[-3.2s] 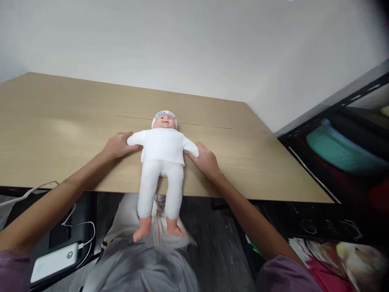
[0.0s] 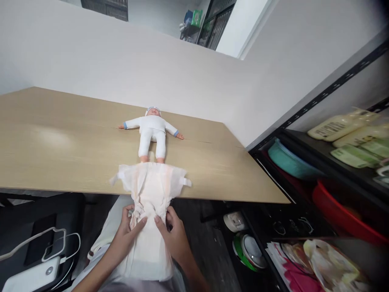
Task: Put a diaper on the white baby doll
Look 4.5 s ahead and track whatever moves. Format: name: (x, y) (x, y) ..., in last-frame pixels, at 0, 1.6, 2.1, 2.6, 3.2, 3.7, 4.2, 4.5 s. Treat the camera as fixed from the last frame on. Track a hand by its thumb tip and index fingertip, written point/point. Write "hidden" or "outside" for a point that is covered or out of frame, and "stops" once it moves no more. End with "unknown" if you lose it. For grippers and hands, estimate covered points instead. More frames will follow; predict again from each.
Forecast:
white baby doll: (153, 127) (153, 123) (149, 118) (148, 119) (150, 123) (150, 125) (153, 124) (153, 124)
white diaper: (151, 213) (150, 195) (151, 170) (152, 150) (151, 149) stops
right hand: (156, 216)/(157, 210) (143, 176)/(142, 162) unknown

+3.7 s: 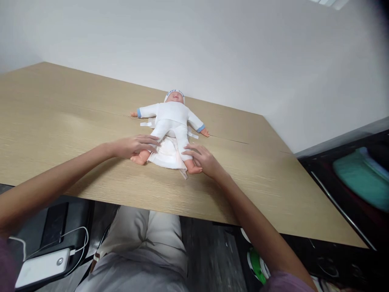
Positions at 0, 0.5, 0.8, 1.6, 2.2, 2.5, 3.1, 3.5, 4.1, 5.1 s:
white diaper: (168, 148) (168, 148) (168, 144) (172, 130) (172, 139) (172, 144) (171, 142) (171, 142) (171, 139) (167, 142)
left hand: (144, 157)/(158, 154) (149, 154)/(159, 152) (158, 155)/(158, 147) (170, 112)/(161, 121) (176, 117)/(173, 112) (191, 140)/(189, 133) (188, 143)/(190, 127) (181, 136)/(187, 117) (163, 119)/(156, 124) (161, 124)/(152, 130)
right hand: (194, 156)/(183, 155) (174, 171)/(176, 155) (185, 153)/(178, 152) (184, 118)/(185, 127) (197, 146)/(199, 144) (195, 148)/(202, 151) (186, 124)/(191, 134) (185, 136)/(179, 129) (187, 138)/(180, 128) (153, 134)/(155, 119)

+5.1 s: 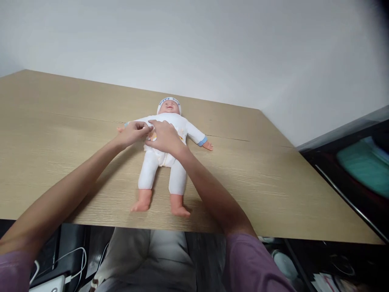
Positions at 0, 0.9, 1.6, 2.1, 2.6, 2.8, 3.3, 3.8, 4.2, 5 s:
left hand: (155, 130)/(145, 137) (156, 131)/(153, 127) (159, 164)/(155, 171) (164, 163)/(155, 163) (165, 157)/(154, 160) (165, 156)/(153, 160) (165, 158)/(157, 160) (164, 157)/(149, 147) (166, 154)/(162, 153) (141, 130)/(133, 120)
right hand: (147, 141)/(148, 124) (156, 131)/(151, 124) (165, 168)/(158, 168) (171, 167)/(173, 163) (169, 162)/(170, 161) (169, 162)/(171, 160) (169, 165)/(170, 160) (174, 158)/(182, 155) (171, 158)/(176, 164) (191, 137)/(197, 129)

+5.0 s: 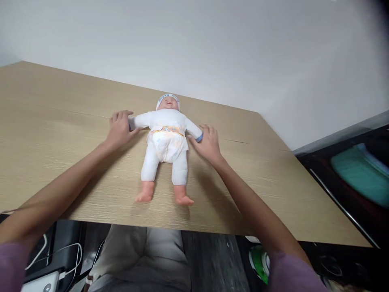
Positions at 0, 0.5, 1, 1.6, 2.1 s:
white baby doll: (167, 129) (181, 156) outside outside outside
white diaper: (167, 145) (187, 179) outside outside outside
left hand: (141, 128)/(133, 117) (145, 155)/(134, 146) unknown
right hand: (190, 137)/(197, 129) (194, 142)/(194, 136) (181, 252)/(168, 239) (175, 262)/(172, 265) (170, 285)/(164, 265)

